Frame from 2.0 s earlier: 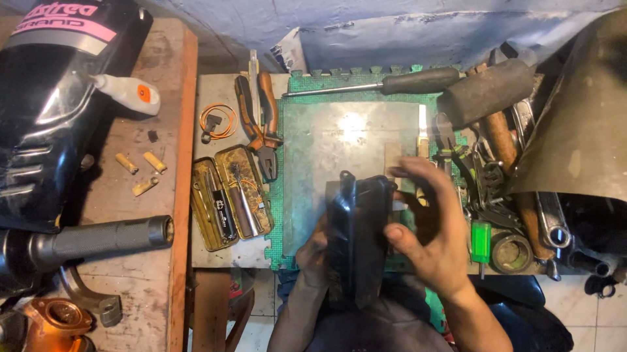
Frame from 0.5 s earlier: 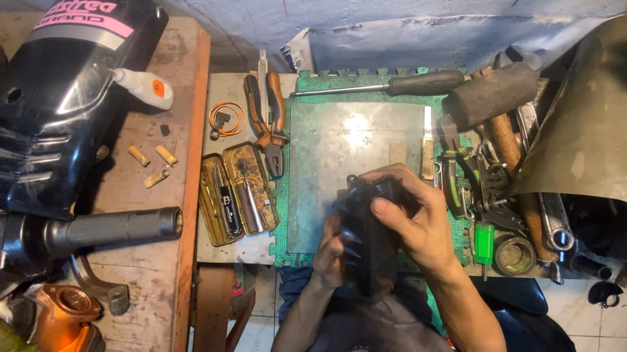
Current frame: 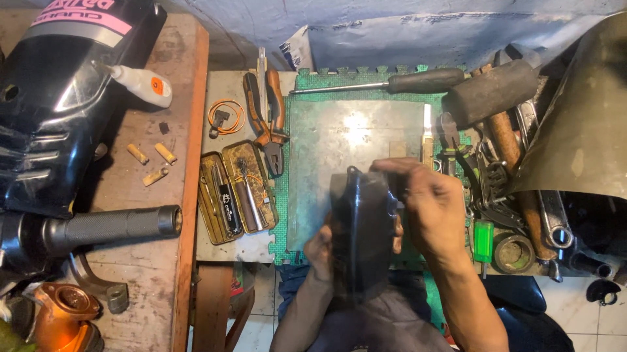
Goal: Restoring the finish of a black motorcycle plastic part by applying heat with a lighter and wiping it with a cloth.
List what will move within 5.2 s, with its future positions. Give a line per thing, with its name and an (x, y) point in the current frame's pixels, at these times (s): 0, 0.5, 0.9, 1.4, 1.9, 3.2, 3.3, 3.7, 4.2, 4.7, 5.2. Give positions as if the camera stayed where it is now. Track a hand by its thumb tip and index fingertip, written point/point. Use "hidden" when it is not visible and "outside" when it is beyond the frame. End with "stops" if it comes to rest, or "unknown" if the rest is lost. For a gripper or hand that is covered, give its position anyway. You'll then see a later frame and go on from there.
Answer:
black plastic motorcycle part with tinted film: (361, 233) (352, 224) (346, 213) (280, 209) (333, 203) (355, 193) (355, 188) (357, 191) (388, 201) (377, 201) (376, 208)
green lighter: (483, 242) (483, 242) (483, 242) (483, 242) (470, 242) (386, 213) (386, 210) (389, 218) (427, 199) (418, 192) (410, 196)
left hand: (320, 224)/(361, 199) (320, 206)/(370, 206) (304, 203)/(331, 203) (250, 230)/(288, 172) (294, 199)/(355, 182) (341, 191)/(359, 161) (346, 191)/(356, 156) (348, 197)/(353, 158) (368, 194)/(361, 175) (346, 184)/(356, 168) (351, 180)/(350, 172)
right hand: (404, 173)/(380, 182) (423, 207)/(384, 184) (427, 244)/(380, 237) (439, 209)/(453, 194) (464, 234)/(478, 213) (397, 191)/(395, 188) (404, 185)/(396, 188) (399, 190)/(390, 195) (411, 201)/(414, 178) (387, 198)/(406, 190) (388, 199)/(405, 192)

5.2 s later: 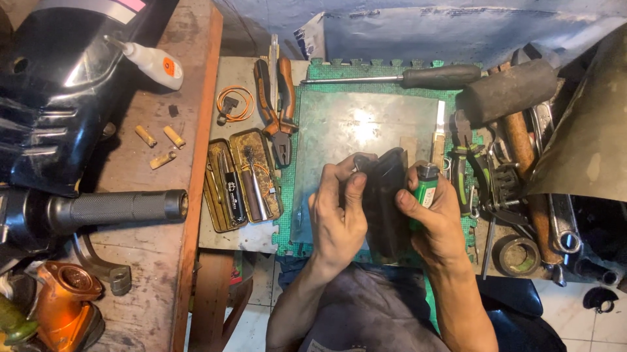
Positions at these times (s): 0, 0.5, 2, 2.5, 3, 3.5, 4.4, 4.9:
green lighter: (424, 192) (418, 193) (430, 192) (434, 191) (436, 189) (437, 181) (435, 185) (430, 189)
left hand: (361, 173)/(360, 165) (362, 172)/(360, 165) (374, 174)/(360, 151) (353, 174)/(357, 150) (371, 181)/(359, 166) (371, 183)/(366, 179) (360, 178)/(361, 162) (374, 180)/(359, 171)
right hand: (396, 194)/(414, 189) (402, 196)/(409, 187) (400, 193)/(414, 190) (416, 191)/(415, 183) (404, 189)/(419, 186) (412, 182)/(420, 179) (402, 182)/(419, 181) (398, 185)/(412, 184)

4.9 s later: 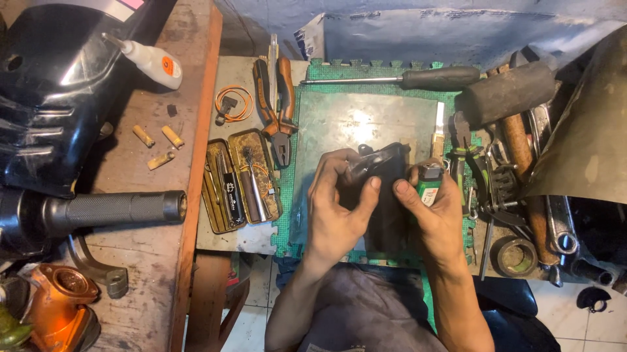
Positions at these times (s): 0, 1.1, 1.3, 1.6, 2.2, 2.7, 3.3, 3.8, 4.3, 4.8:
black plastic motorcycle part with tinted film: (383, 198) (390, 191) (387, 186) (385, 188) (384, 196) (374, 160) (322, 161) (337, 186) (333, 186) (335, 157)
green lighter: (429, 188) (437, 183) (433, 181) (430, 180) (432, 178) (456, 174) (408, 207) (395, 204) (407, 192) (429, 184)
left hand: (375, 179)/(359, 170) (353, 178)/(366, 170) (361, 177)/(366, 174) (356, 174)/(364, 171) (334, 176)/(363, 160) (341, 186)/(356, 155) (340, 192)/(336, 176) (364, 199)/(334, 158) (360, 200)/(334, 158) (349, 182)/(340, 150)
right hand: (398, 184)/(411, 183) (413, 175)/(419, 174) (409, 170)/(413, 177) (402, 173)/(413, 173) (407, 175)/(417, 160) (389, 187)/(424, 161) (412, 204)/(415, 192) (390, 197)/(398, 187) (397, 185)/(405, 176) (395, 186)/(392, 168)

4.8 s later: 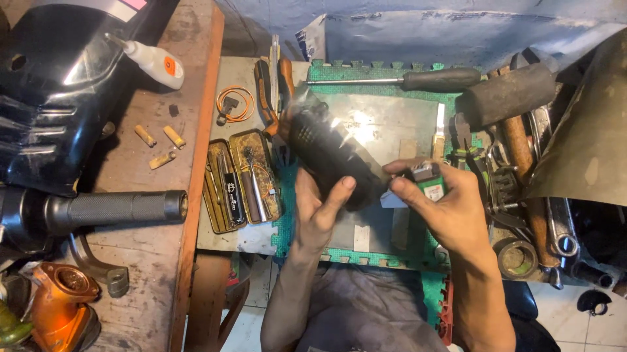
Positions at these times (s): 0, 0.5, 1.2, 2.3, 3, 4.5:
green lighter: (429, 184) (408, 199) (404, 191) (406, 188) (411, 195) (389, 214)
left hand: (349, 182)/(341, 150) (344, 161)/(345, 145) (342, 164)/(344, 148) (353, 188)/(340, 149) (354, 179)/(343, 153) (349, 188)/(323, 143)
right hand: (395, 186)/(392, 168) (372, 206)/(381, 211) (375, 196)/(381, 200) (367, 204)/(390, 181) (373, 196)/(395, 192) (397, 195)/(398, 197)

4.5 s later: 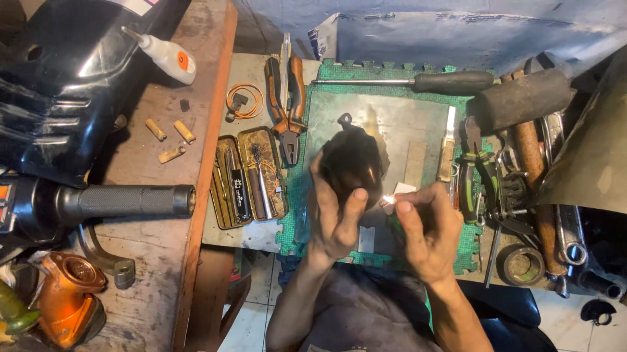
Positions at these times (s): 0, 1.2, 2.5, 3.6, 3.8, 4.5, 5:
black plastic motorcycle part with tinted film: (353, 164) (364, 175) (362, 191) (355, 190) (360, 185) (357, 188) (353, 191)
green lighter: (397, 217) (408, 203) (405, 172) stops
left hand: (358, 191)/(333, 145) (357, 199)/(347, 152) (349, 170)/(366, 165) (344, 180)/(357, 161) (356, 184)/(353, 161) (345, 175)/(355, 164) (349, 182)/(350, 171)
right hand: (405, 199)/(406, 201) (419, 179)/(414, 180) (376, 203)/(385, 206) (386, 190)/(385, 200) (371, 192)/(379, 160) (391, 188)/(371, 183) (377, 188)/(373, 170)

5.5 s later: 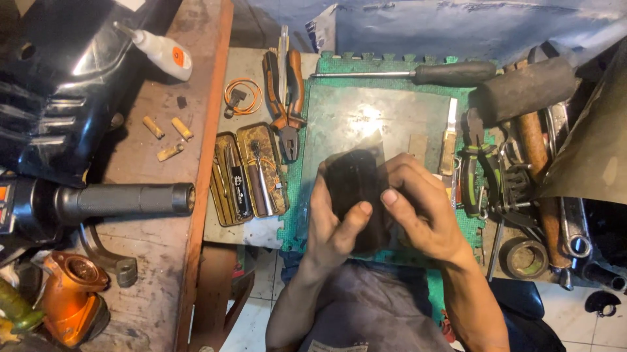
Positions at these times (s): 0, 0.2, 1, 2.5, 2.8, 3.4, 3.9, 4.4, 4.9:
black plastic motorcycle part with tinted film: (358, 196) (360, 197) (357, 200) (350, 198) (344, 202) (352, 188) (352, 175) (362, 179) (358, 182)
green lighter: (408, 168) (408, 168) (408, 168) (408, 168) (408, 168) (426, 176) (414, 212) (419, 209) (419, 210)
left hand: (366, 209)/(354, 161) (371, 215)/(358, 164) (346, 197)/(359, 160) (357, 187)/(351, 159) (353, 198)/(346, 163) (338, 182)/(340, 143) (355, 192)/(335, 143) (369, 202)/(355, 156) (364, 205)/(352, 156)
right hand: (386, 194)/(391, 191) (389, 199)/(397, 199) (385, 199)/(389, 196) (423, 183)/(420, 189) (441, 206)/(444, 207) (415, 174)/(433, 145) (399, 211)/(413, 187) (398, 207)/(413, 181) (403, 202)/(413, 181)

